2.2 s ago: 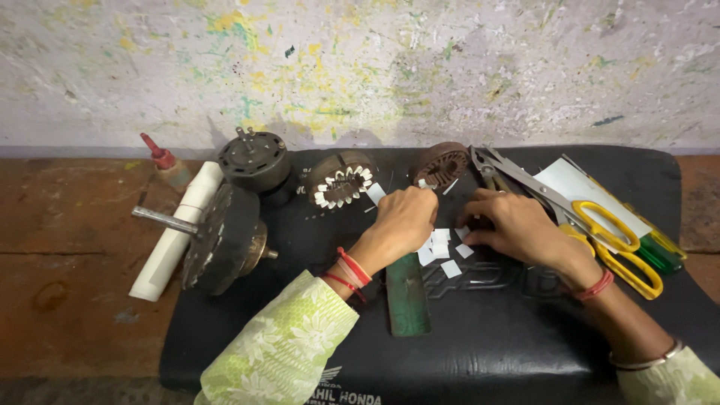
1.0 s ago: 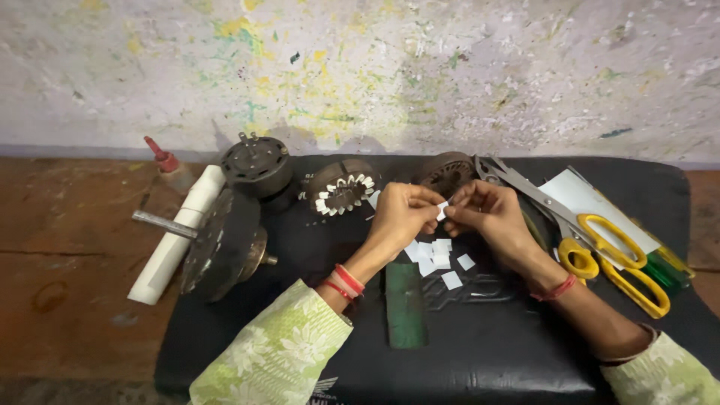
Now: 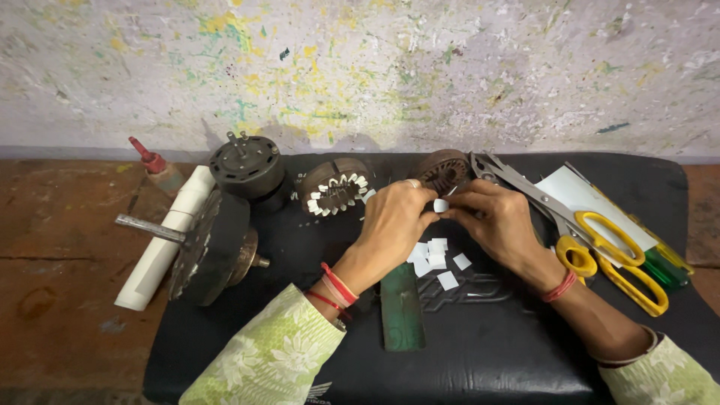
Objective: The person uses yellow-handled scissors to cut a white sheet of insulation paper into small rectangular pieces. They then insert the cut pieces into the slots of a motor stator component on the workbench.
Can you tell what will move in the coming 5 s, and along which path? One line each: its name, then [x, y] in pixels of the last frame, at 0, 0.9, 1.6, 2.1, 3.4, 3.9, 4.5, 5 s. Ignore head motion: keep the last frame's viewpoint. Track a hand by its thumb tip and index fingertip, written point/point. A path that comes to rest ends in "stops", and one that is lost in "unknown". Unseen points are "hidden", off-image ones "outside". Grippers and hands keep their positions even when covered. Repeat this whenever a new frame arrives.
left hand: [437, 217]/[435, 200] [437, 205]/[438, 202] [435, 204]/[435, 197] [425, 181]/[411, 147] [432, 184]/[424, 180] stops

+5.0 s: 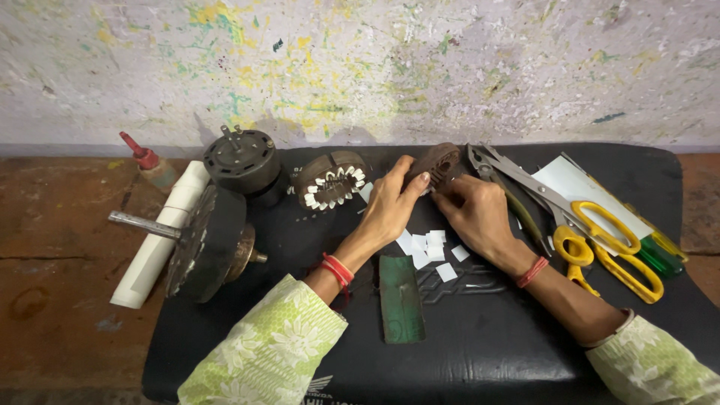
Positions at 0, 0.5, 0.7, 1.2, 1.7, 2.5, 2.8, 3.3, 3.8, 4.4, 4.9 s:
left hand: [425, 174]/[417, 171] [427, 174]/[419, 169] [429, 176]/[419, 168] [426, 175]/[420, 165] [427, 176]/[422, 169] [424, 172]/[420, 166] [437, 198]/[424, 166] [436, 199]/[421, 148] [436, 192]/[423, 156] [435, 191]/[422, 159] [435, 199]/[423, 146]
right hand: [437, 198]/[446, 194] [440, 194]/[446, 189] [437, 194]/[444, 190] [442, 204]/[451, 187] [443, 198]/[450, 188] [441, 203]/[451, 192] [458, 194]/[485, 141] [453, 182]/[456, 164] stops

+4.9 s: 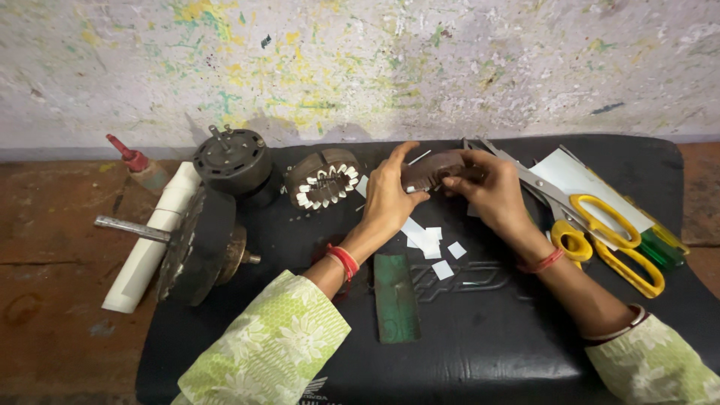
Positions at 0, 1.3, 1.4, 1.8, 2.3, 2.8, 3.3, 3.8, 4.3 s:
left hand: [427, 197]/[414, 144] [421, 171]/[410, 147] [419, 169]/[408, 149] [418, 165]/[407, 147] [410, 161]/[404, 155] [413, 160]/[400, 149] [409, 163]/[400, 149] [409, 183]/[383, 134] [424, 218]/[422, 220]
right hand: [450, 180]/[451, 160] [441, 176]/[440, 159] [441, 184]/[444, 151] [437, 201]/[430, 185] [435, 200]/[423, 186] [432, 201]/[428, 189] [439, 203]/[440, 192] [431, 238]/[435, 221] [437, 256]/[432, 235]

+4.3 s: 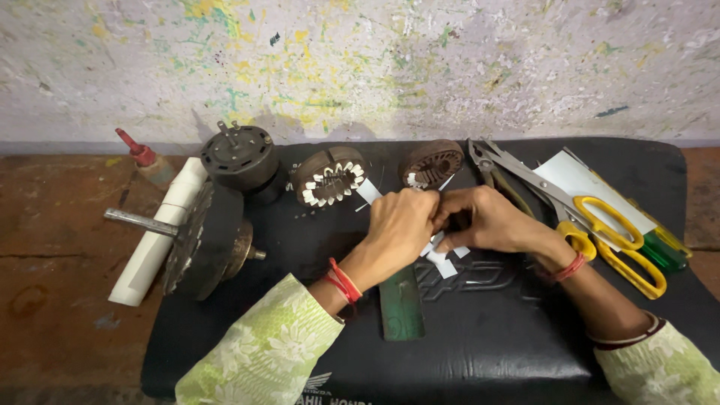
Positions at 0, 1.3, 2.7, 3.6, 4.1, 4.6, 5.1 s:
small white insulation paper piece: [436, 240] [446, 225] [438, 198] [439, 197] [441, 200] [439, 198] [438, 194]
left hand: [431, 216]/[430, 217] [423, 216]/[430, 209] [436, 204]/[434, 194] [436, 198]/[433, 194] [437, 196]/[432, 199] [433, 196]/[428, 198] [439, 201]/[434, 187]
right hand: [444, 253]/[439, 233] [451, 223]/[451, 211] [442, 212]/[442, 185] [450, 203]/[448, 194] [449, 203]/[446, 196] [447, 205]/[446, 192] [451, 199]/[454, 192]

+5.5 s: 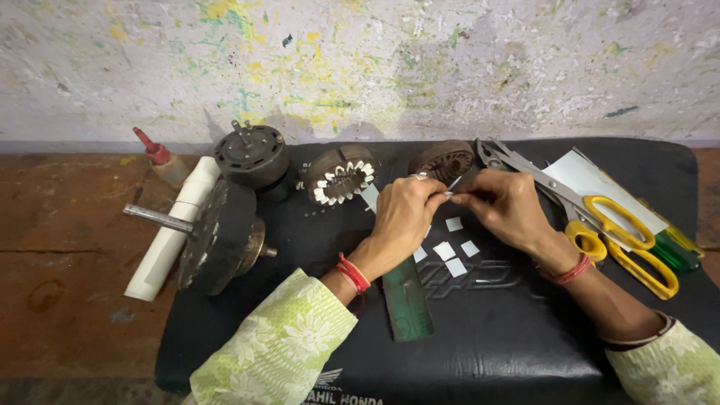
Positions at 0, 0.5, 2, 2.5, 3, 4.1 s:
left hand: [448, 193]/[445, 191] [442, 192]/[443, 190] [425, 166]/[422, 153] [429, 164]/[424, 153] [434, 175]/[424, 161] [433, 190]/[419, 153]

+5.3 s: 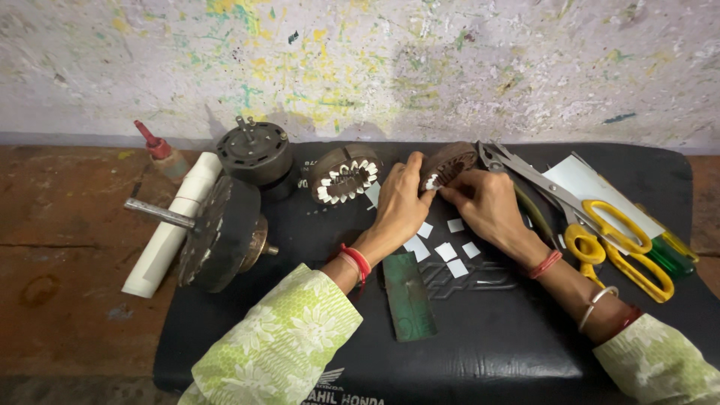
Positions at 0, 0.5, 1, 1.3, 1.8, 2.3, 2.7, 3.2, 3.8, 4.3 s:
right hand: [447, 192]/[451, 185] [443, 192]/[451, 187] [437, 197]/[446, 186] [445, 200]/[453, 187] [445, 195]/[450, 188] [444, 194]/[447, 186] [443, 192]/[448, 186] [442, 193]/[453, 186] [441, 190]/[455, 186] [474, 187]/[483, 177]

